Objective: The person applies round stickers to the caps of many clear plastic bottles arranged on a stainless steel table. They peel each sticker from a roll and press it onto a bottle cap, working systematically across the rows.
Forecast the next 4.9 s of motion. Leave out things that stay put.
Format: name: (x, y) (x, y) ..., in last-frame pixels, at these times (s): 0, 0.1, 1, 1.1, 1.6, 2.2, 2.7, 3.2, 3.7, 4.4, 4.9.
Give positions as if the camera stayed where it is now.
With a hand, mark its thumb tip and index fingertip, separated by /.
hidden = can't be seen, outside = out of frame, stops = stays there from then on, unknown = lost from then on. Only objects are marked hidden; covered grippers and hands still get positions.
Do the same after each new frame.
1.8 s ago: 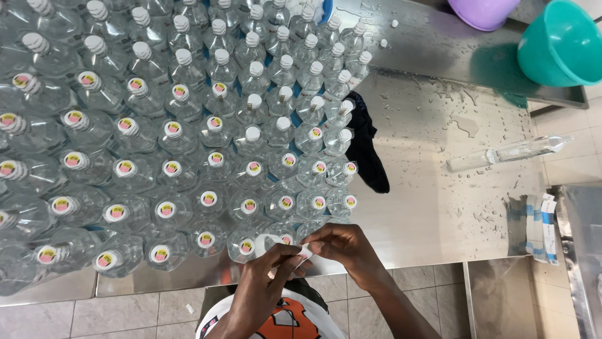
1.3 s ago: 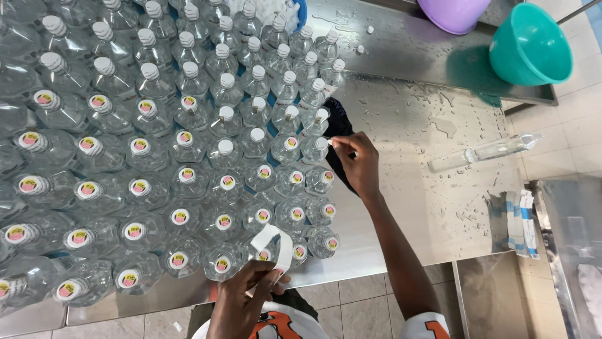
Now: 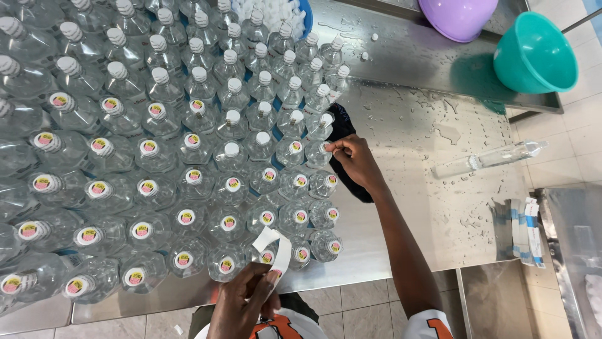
white sticker backing strip: (280, 247) (280, 249) (223, 302) (209, 305) (193, 313) (191, 326) (218, 336) (270, 316) outside (203, 314) (227, 288)
round pink and yellow sticker: hidden hidden hidden hidden hidden hidden hidden (281, 317) (286, 335) (239, 314) (289, 150)
left hand: (275, 275)/(278, 282) (273, 276)/(274, 290) outside/(227, 331) (193, 335)/(217, 332) outside/(187, 316) outside outside outside/(280, 321) outside (228, 323)/(238, 314) (230, 305)/(238, 312)
right hand: (335, 148)/(326, 150) (336, 146)/(326, 147) (297, 155)/(284, 133) (297, 154)/(284, 133) (266, 189)/(256, 159) (265, 229)/(250, 206) (294, 272)/(281, 245) outside/(284, 324) outside (244, 311)/(239, 308) (287, 159)/(288, 157)

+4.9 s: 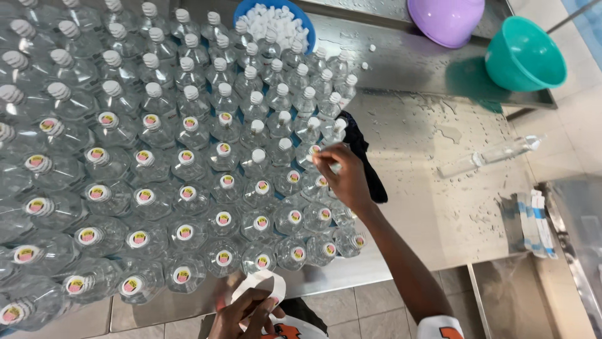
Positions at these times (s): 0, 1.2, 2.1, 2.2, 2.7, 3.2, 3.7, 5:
white sticker backing strip: (267, 283) (267, 280) (234, 273) (242, 271) (212, 294) (207, 290) (225, 284) (221, 278)
round pink and yellow sticker: (316, 153) (285, 143) stops
round pink and yellow sticker: hidden hidden (237, 275) (246, 267) (245, 289) (241, 295) (258, 195) (260, 156)
left hand: (272, 298)/(279, 305) (272, 293)/(279, 301) (239, 289)/(259, 285) (247, 289)/(257, 289) (241, 299)/(249, 295) (241, 302)/(248, 303) (238, 297)/(242, 311) (238, 290)/(246, 302)
right hand: (315, 161)/(315, 160) (292, 140)/(286, 144) (287, 220)/(284, 213) (268, 283)/(264, 270) (248, 299)/(243, 286) (250, 294)/(244, 294) (261, 200)/(260, 202) (272, 150)/(264, 156)

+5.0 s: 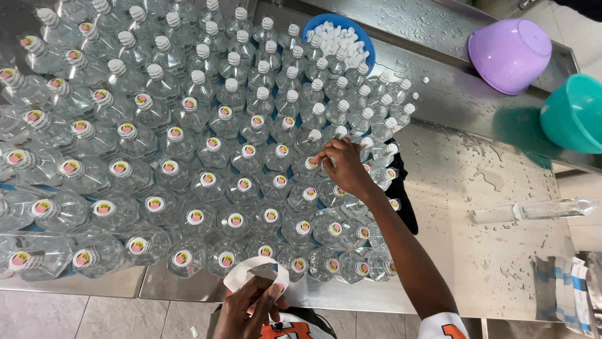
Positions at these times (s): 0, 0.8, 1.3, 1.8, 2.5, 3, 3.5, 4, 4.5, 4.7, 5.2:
white sticker backing strip: (263, 271) (260, 262) (250, 280) (268, 270) (265, 271) (267, 269) (267, 269) (267, 266) (262, 273) (271, 275) (278, 279)
round pink and yellow sticker: hidden (270, 261) (284, 274) (297, 263) (316, 133) stops
round pink and yellow sticker: hidden hidden hidden hidden hidden hidden hidden (268, 271) (285, 269) (292, 272) (309, 270)
left hand: (278, 286)/(282, 300) (262, 272)/(268, 288) (281, 282)/(286, 282) (283, 283)/(289, 286) (269, 285)/(274, 292) (274, 281)/(280, 287) (275, 281)/(280, 286) (258, 273)/(269, 294) (279, 277)/(284, 275) (285, 279)/(289, 280) (295, 284)/(304, 283)
right hand: (324, 160)/(315, 164) (287, 273)/(281, 257) (290, 282)/(284, 271) (301, 260)/(296, 261) (320, 129)/(320, 127) (316, 133)/(318, 132) (328, 144)/(316, 134) (325, 160)/(315, 153) (290, 277)/(285, 264) (294, 278)/(291, 270) (317, 273)/(310, 268)

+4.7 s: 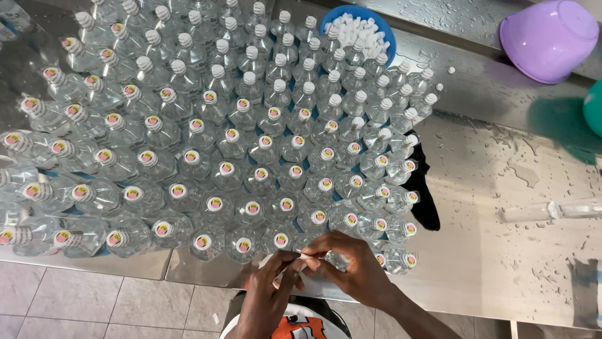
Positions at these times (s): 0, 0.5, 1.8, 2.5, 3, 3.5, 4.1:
white sticker backing strip: (285, 259) (292, 263) (304, 250) (300, 236) (338, 230) (337, 261) (335, 252)
round pink and yellow sticker: (305, 255) (319, 254) (358, 120) stops
round pink and yellow sticker: hidden hidden hidden (300, 239) hidden hidden (366, 260)
left hand: (299, 264)/(303, 266) (309, 270)/(318, 269) (299, 262)/(306, 266) (291, 246)/(305, 251) unknown
right hand: (307, 262)/(305, 254) (330, 259)/(324, 254) (359, 122)/(356, 119) (362, 117)/(359, 114) (345, 243)/(343, 231) (348, 259)/(347, 252) (373, 267)/(367, 253)

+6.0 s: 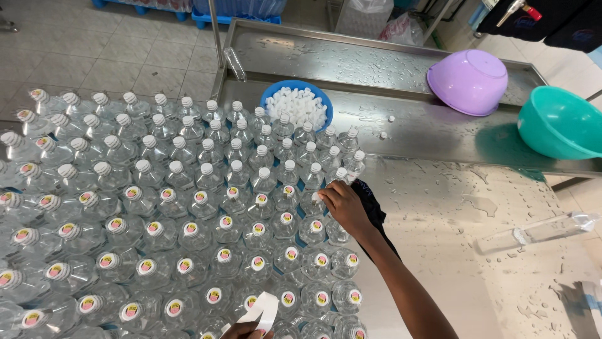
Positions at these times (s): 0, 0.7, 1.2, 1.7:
white sticker backing strip: (262, 310) (250, 311) (235, 313) outside
round pink and yellow sticker: (318, 196) (317, 196) (309, 209) (309, 209)
right hand: (320, 194)/(322, 196) (322, 190)/(323, 196) (267, 311)/(267, 304) outside

